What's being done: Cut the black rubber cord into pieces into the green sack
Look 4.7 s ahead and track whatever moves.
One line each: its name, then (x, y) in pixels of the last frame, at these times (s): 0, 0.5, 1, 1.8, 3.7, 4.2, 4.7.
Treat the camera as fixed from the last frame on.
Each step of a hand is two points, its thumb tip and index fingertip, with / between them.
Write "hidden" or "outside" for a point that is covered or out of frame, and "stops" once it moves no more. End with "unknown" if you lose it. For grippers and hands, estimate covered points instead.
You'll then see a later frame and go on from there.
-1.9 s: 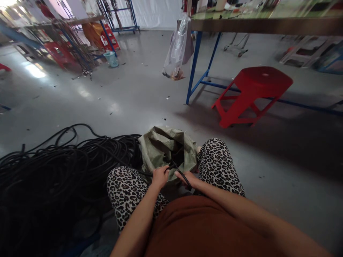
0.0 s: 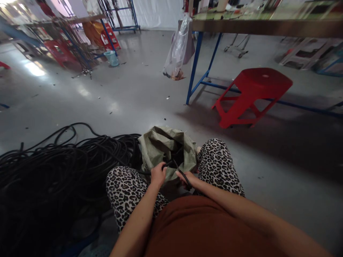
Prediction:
left hand: (165, 168)/(166, 164) (166, 168)/(166, 164) (166, 168)/(167, 165) (168, 169)/(169, 165) (167, 172)/(171, 167) stops

